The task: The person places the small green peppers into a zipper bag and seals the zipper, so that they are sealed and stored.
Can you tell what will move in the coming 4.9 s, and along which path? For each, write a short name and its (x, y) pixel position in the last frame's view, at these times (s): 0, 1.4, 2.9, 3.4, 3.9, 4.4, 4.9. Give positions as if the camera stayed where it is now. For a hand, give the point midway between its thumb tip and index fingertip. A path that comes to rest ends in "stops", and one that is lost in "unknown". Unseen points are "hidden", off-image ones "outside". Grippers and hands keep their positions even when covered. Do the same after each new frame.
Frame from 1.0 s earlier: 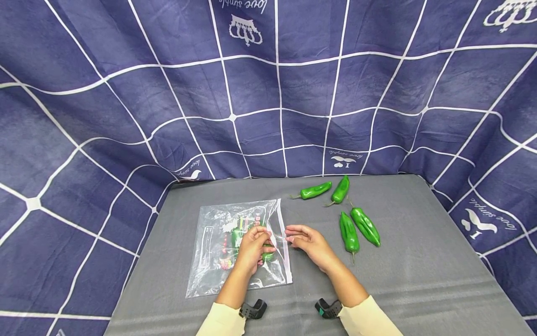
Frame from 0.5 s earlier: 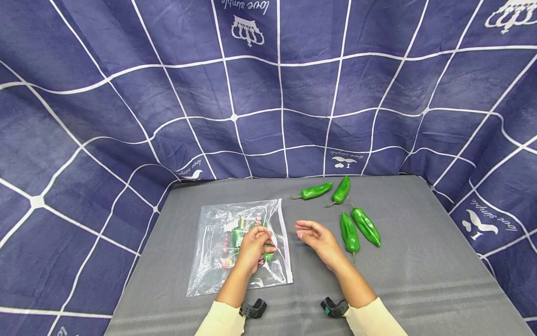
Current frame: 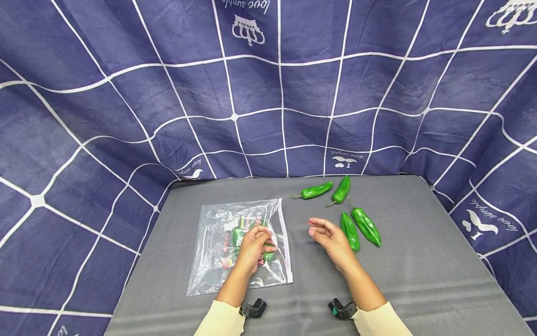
green pepper: (350, 232) (350, 232) (347, 232) (347, 232) (345, 232) (338, 232) (330, 231)
right hand: (308, 228) (345, 224) (351, 236) (350, 237) (349, 237) (341, 236) (333, 235)

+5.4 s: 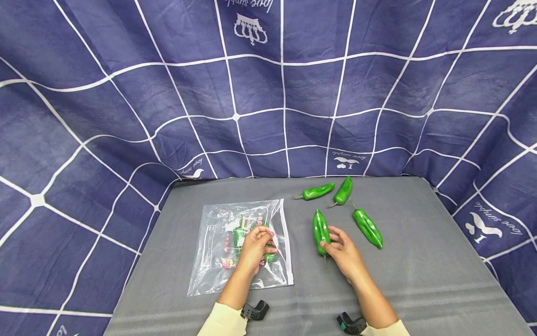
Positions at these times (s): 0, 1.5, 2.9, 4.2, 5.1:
green pepper: (321, 232) (301, 225) (288, 234) (281, 238) (273, 245)
right hand: (323, 237) (302, 230) (287, 239) (283, 245) (280, 253)

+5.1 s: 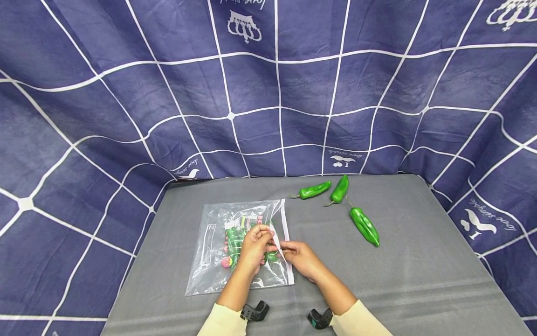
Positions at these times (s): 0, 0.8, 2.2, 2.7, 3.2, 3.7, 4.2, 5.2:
right hand: (277, 253) (279, 250) (294, 233) (308, 227) (317, 224) (331, 221) (343, 218) (362, 215)

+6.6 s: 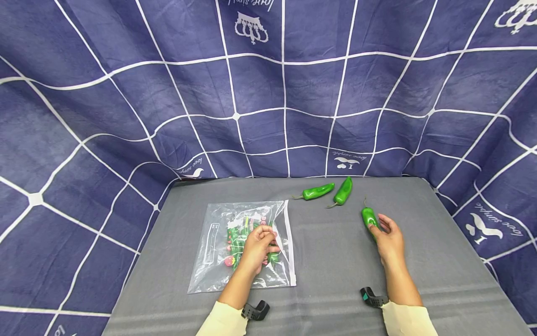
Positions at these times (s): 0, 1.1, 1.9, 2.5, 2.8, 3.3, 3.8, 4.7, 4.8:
large green pepper: (372, 226) (370, 226) (368, 227) (368, 227) (368, 227) (362, 229) (355, 230) (344, 233) (343, 234)
right hand: (377, 221) (375, 227) (372, 229) (372, 229) (371, 231) (366, 231) (358, 230) (347, 234) (345, 235)

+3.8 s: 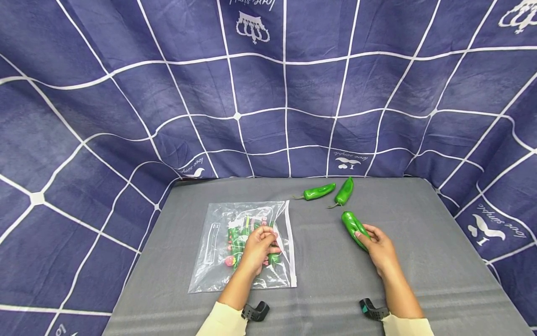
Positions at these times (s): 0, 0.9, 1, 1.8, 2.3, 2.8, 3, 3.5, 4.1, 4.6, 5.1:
large green pepper: (356, 231) (345, 233) (344, 234) (327, 241) (319, 243) (312, 245) (309, 245) (304, 243) (296, 244) (291, 245) (287, 245)
right hand: (360, 231) (348, 235) (346, 235) (329, 241) (320, 246) (312, 247) (309, 246) (304, 245) (294, 244) (289, 244) (287, 244)

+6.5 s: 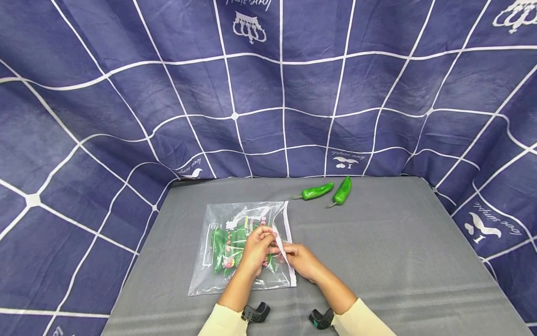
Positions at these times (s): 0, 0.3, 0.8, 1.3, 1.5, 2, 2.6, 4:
right hand: (274, 261) (275, 256) (280, 250) (287, 241) (290, 236) (299, 226) (312, 214) (339, 197)

